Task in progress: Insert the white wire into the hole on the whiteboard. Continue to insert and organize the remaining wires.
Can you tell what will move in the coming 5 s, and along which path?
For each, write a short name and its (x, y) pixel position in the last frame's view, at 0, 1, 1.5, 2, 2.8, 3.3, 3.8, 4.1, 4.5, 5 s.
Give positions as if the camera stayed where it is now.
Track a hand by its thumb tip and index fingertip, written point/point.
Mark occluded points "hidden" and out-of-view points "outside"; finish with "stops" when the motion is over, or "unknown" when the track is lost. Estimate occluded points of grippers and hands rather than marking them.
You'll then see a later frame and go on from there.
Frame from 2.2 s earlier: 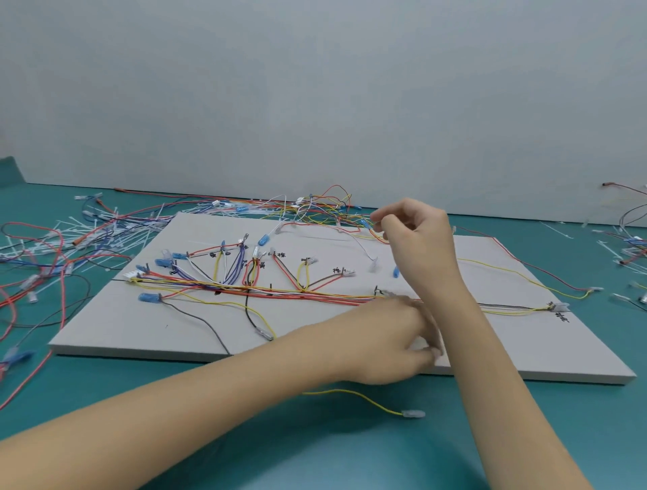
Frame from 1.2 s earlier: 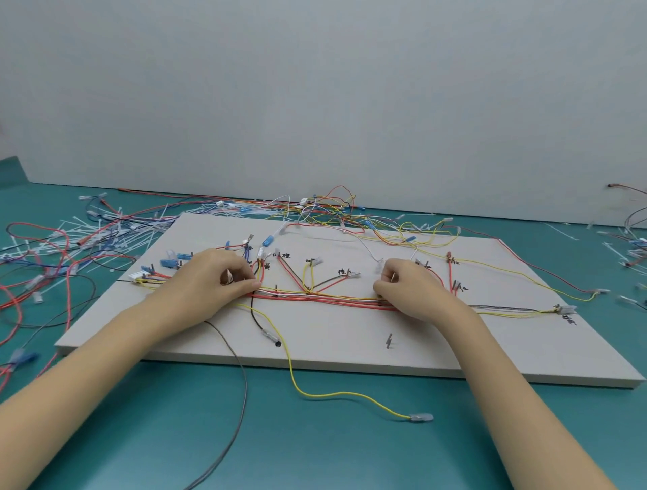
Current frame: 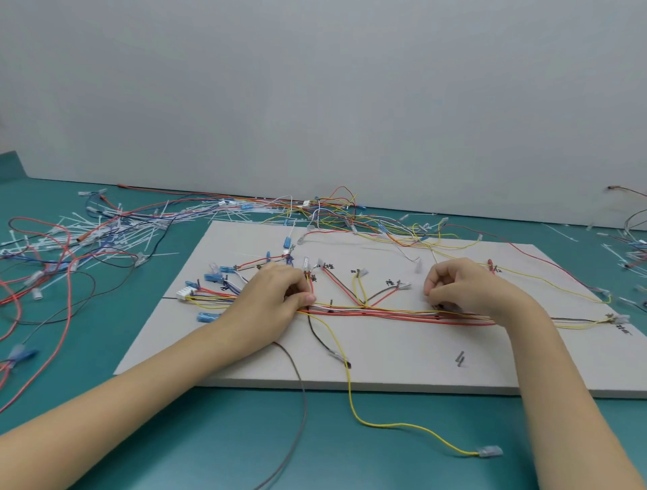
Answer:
white board with wire harness: (390, 303) (404, 304) stops
white zip tie: hidden (257, 277) (257, 277) (275, 274) (314, 268) (326, 266) (318, 272) (314, 286) (319, 293) (312, 293)
left hand: (313, 296)/(309, 301) (254, 246)/(255, 249) (247, 250)/(244, 254) (244, 226)/(250, 234) (289, 256)/(293, 268) (284, 277)/(284, 280) (308, 290)/(304, 298) (321, 281)/(316, 292) (331, 290)/(332, 294) (322, 289)/(322, 295)
right hand: (434, 300)/(429, 298) (402, 269)/(394, 269) (406, 267)/(388, 269) (373, 252)/(364, 253) (340, 254)/(333, 264) (347, 253)/(343, 264) (348, 247)/(337, 247) (344, 249)/(334, 244) (340, 251)/(330, 247) (327, 263)/(321, 269)

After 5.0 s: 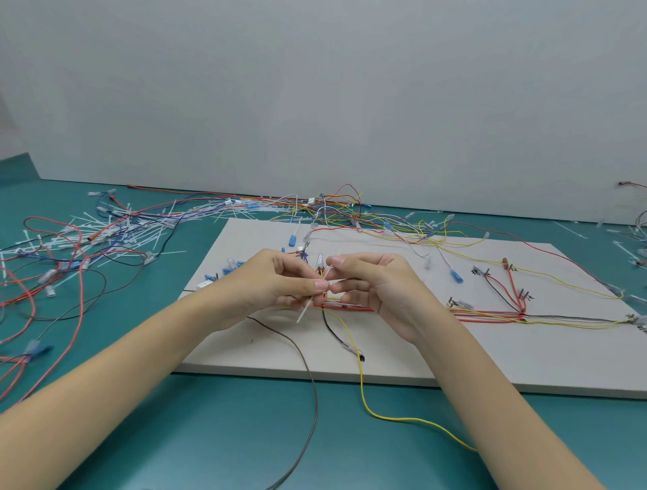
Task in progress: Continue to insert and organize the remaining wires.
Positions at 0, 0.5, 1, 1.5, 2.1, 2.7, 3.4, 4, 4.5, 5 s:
white zip tie: (317, 290) (325, 266) (301, 267) (297, 283) (290, 289) (290, 282) (292, 284) stops
left hand: (327, 286)/(328, 292) (284, 297)/(281, 288) (285, 302)/(277, 296) (286, 301)/(277, 293) (281, 299)/(286, 298) (280, 314)/(286, 303) (275, 288)/(298, 287) (285, 294)/(289, 289) (294, 283)/(281, 268) (293, 283)/(276, 268)
right hand: (332, 260)/(326, 266) (345, 245)/(339, 248) (310, 242)/(305, 243) (298, 265)/(293, 267) (293, 279)/(288, 279) (293, 268)/(287, 264) (294, 269)/(286, 265) (297, 263)/(290, 270) stops

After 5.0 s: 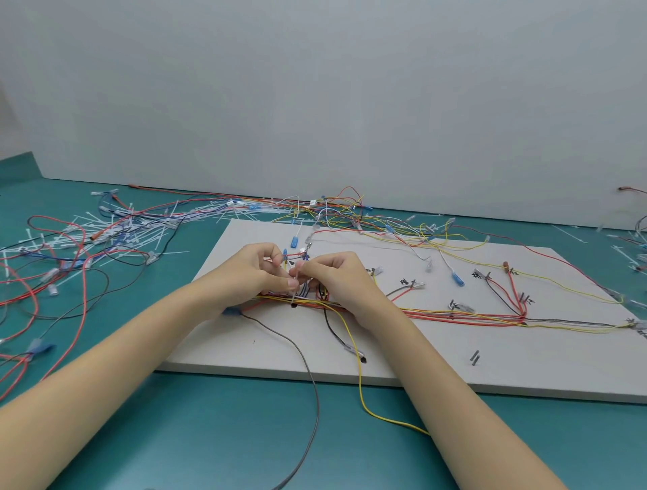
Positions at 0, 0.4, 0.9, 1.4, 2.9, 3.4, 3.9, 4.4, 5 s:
left hand: (295, 284)/(278, 270) (295, 286)/(273, 267) (294, 286)/(270, 267) (296, 283)/(268, 268) (295, 283)/(268, 267) (296, 282)/(268, 268) (295, 281)/(267, 267) (295, 281)/(269, 268) (298, 281)/(298, 273)

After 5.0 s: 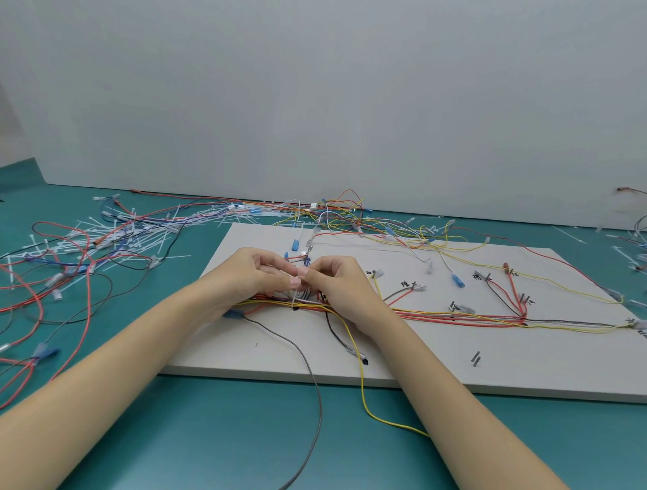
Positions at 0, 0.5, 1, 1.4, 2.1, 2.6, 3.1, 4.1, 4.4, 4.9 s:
left hand: (300, 283)/(299, 276) (303, 275)/(298, 284) (302, 281)/(299, 286) (299, 283)/(298, 286) (301, 282)/(299, 287) (299, 283)/(298, 286) (298, 289)/(298, 289) (294, 297)/(295, 299) stops

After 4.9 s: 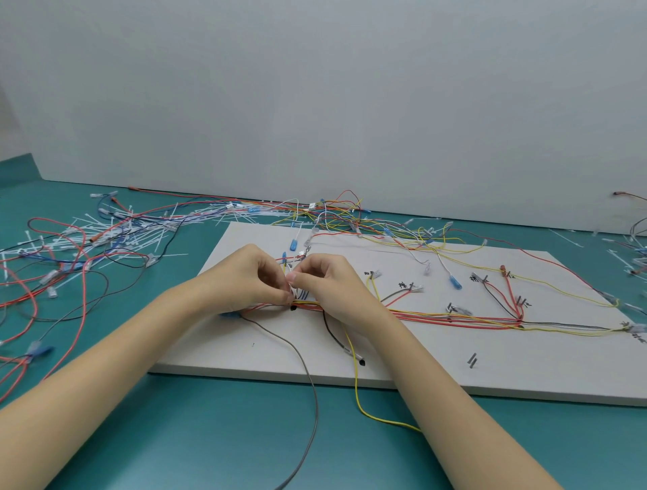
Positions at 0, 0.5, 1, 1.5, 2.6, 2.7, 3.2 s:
white zip tie: (291, 286) (290, 286) (298, 283) (298, 283) (301, 274) (301, 274) (299, 279)
white zip tie: (171, 255) (171, 255) (179, 257) (184, 259) (241, 202) (257, 210) (281, 224)
left hand: (291, 298)/(290, 298) (292, 296)/(290, 294) (173, 257)/(181, 258) (179, 253)/(189, 247) (230, 201)/(239, 195) (247, 209)/(254, 203) (265, 225)/(268, 218)
right hand: (287, 273)/(289, 280) (286, 270)/(289, 278) (302, 257)/(295, 271) (303, 262)/(295, 274) (313, 241)/(304, 249) (315, 234)/(303, 246) (321, 237)/(314, 232)

